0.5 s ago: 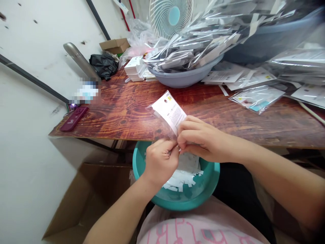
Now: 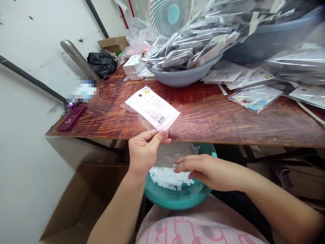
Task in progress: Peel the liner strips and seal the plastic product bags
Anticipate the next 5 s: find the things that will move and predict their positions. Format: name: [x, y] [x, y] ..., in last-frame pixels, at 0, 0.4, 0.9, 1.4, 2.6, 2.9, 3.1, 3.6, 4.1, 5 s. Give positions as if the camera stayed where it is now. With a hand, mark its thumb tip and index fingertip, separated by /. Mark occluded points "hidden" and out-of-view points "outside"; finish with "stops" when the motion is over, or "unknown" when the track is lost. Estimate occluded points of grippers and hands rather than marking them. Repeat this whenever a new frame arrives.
clear product bag with printed card: [152, 110] [157, 107] [163, 102] [163, 100] [164, 100] [168, 99] [171, 99] [174, 102] [172, 101] [182, 108]
left hand: [168, 130]/[166, 132] [170, 135]/[169, 137] [178, 138]/[176, 138] [176, 132]/[175, 133] [172, 133]/[169, 133] [174, 132]/[172, 133] [178, 132]/[177, 134] [182, 134]/[182, 136] [189, 127]/[181, 115] [168, 132]/[162, 129]
right hand: [194, 170]/[187, 171] [203, 138]/[205, 121] [202, 126]/[206, 116] [196, 112]/[202, 109] [194, 109]/[197, 109] [206, 102]/[202, 108] [201, 106]/[195, 114] [186, 120]/[192, 112] [193, 123]/[188, 123] [204, 130]/[200, 129]

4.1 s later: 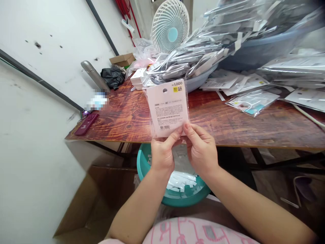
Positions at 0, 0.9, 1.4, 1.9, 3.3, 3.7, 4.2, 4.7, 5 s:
clear product bag with printed card: [168, 108] [176, 114] [116, 174] hidden hidden hidden hidden hidden hidden
clear product bag with printed card: [219, 81] [219, 81] [219, 81] [218, 77] [201, 135] [193, 131] [186, 124] [188, 132] [187, 140]
white liner strip: hidden hidden hidden hidden [201, 95] [190, 102] [187, 95] [189, 144] [189, 153]
left hand: [182, 129]/[176, 120] [166, 134]/[162, 132] [103, 165]/[107, 166] [127, 179]/[132, 161] [187, 107]/[185, 109] [177, 107]/[176, 109] [174, 99]/[171, 100] [175, 145]/[175, 145] [178, 155]/[176, 157]
right hand: [186, 126]/[182, 126] [196, 132]/[192, 131] [209, 128]/[203, 125] [232, 71]/[228, 75] [213, 100]/[210, 101] [198, 104]/[199, 109] [192, 105]/[195, 105] [203, 144]/[205, 141] [203, 154]/[206, 154]

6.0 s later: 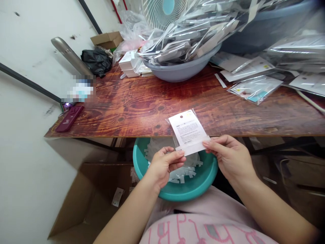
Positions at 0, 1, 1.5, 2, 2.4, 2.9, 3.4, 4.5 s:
clear product bag with printed card: [188, 132] [179, 124] [169, 124] [160, 130] [163, 130] [161, 126] [162, 120] [164, 119]
white liner strip: [192, 144] [176, 153] [174, 153] hidden hidden hidden hidden hidden
left hand: [184, 152]/[175, 151] [176, 155]/[163, 148] [176, 156]/[165, 151] [165, 144]/[149, 139] [164, 147]/[148, 139] [165, 153]/[147, 139] [163, 148]/[143, 146] [167, 142]/[149, 137]
right hand: [204, 142]/[216, 144] [180, 151]/[179, 154] [176, 151]/[180, 156] [191, 167]/[183, 166] [196, 137]/[199, 119] [188, 135]/[192, 131] [184, 126]/[191, 126] [175, 126]/[181, 122]

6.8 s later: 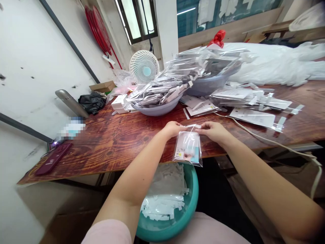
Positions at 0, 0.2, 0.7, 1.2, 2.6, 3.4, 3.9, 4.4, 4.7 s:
clear product bag with printed card: [188, 146] [189, 142] [185, 135] [170, 124] [177, 163] [173, 159] [173, 159] [176, 160] [173, 161]
white liner strip: [191, 127] [190, 120] [182, 115] [174, 105] [184, 179] [180, 173] [183, 172] [186, 180] [182, 178]
left hand: [189, 128]/[182, 128] [185, 120]/[180, 124] [176, 116]/[175, 120] [164, 110]/[162, 112] [171, 183]/[170, 183] [170, 184]/[170, 178] [164, 181]/[171, 179] [169, 182]/[175, 182] [172, 186]/[170, 188]
right hand: [194, 128]/[199, 130] [194, 122]/[199, 124] [187, 115]/[194, 117] [184, 111]/[189, 110] [198, 183]/[195, 177] [193, 168]/[192, 169] [195, 168]/[194, 169] [198, 171]/[197, 170] [193, 174]/[195, 174]

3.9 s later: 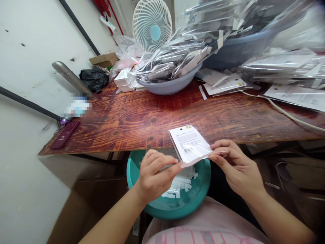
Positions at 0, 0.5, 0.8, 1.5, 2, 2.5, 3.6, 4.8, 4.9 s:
clear product bag with printed card: [189, 144] [192, 147] [188, 148] [184, 146] [181, 145] [175, 145] [165, 100] [175, 101] [174, 102]
white liner strip: [198, 159] [202, 169] [196, 165] [189, 159] [186, 157] [181, 157] [162, 120] [194, 169] hidden
left hand: [174, 167]/[184, 167] [180, 169]/[188, 170] [184, 173]/[181, 174] [180, 165]/[173, 174] [178, 164]/[177, 165] [176, 162]/[181, 174] [163, 121]/[166, 126] [163, 123]/[168, 122] [163, 123]/[167, 122]
right hand: [213, 156]/[211, 157] [216, 159]/[216, 158] [210, 163]/[212, 162] [202, 158]/[206, 159] [196, 155]/[204, 157] [191, 153]/[201, 155] [163, 119]/[165, 121] [185, 173]/[180, 174] [180, 171]/[175, 170]

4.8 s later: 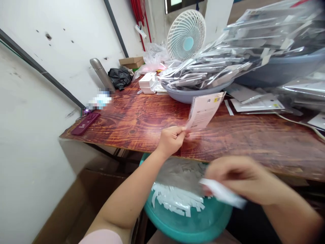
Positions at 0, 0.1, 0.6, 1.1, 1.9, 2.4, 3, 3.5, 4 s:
clear product bag with printed card: [204, 112] [204, 112] [193, 109] [186, 108] [186, 111] [188, 111] [190, 115] [185, 111] [184, 112]
left hand: [186, 132]/[191, 132] [186, 132]/[191, 132] [186, 131]/[187, 135] [187, 129]/[186, 135] [188, 130]/[188, 137] [191, 129]/[191, 132] [192, 133]/[192, 135] [195, 128]/[188, 119] [179, 124]/[186, 119]
right hand: [212, 195]/[203, 193] [202, 189]/[195, 187] [212, 172]/[203, 166] [211, 124]/[215, 117] [205, 122]/[210, 121] [207, 119]/[213, 120] [205, 121]/[209, 121] [199, 126]/[203, 127] [199, 124]/[202, 124]

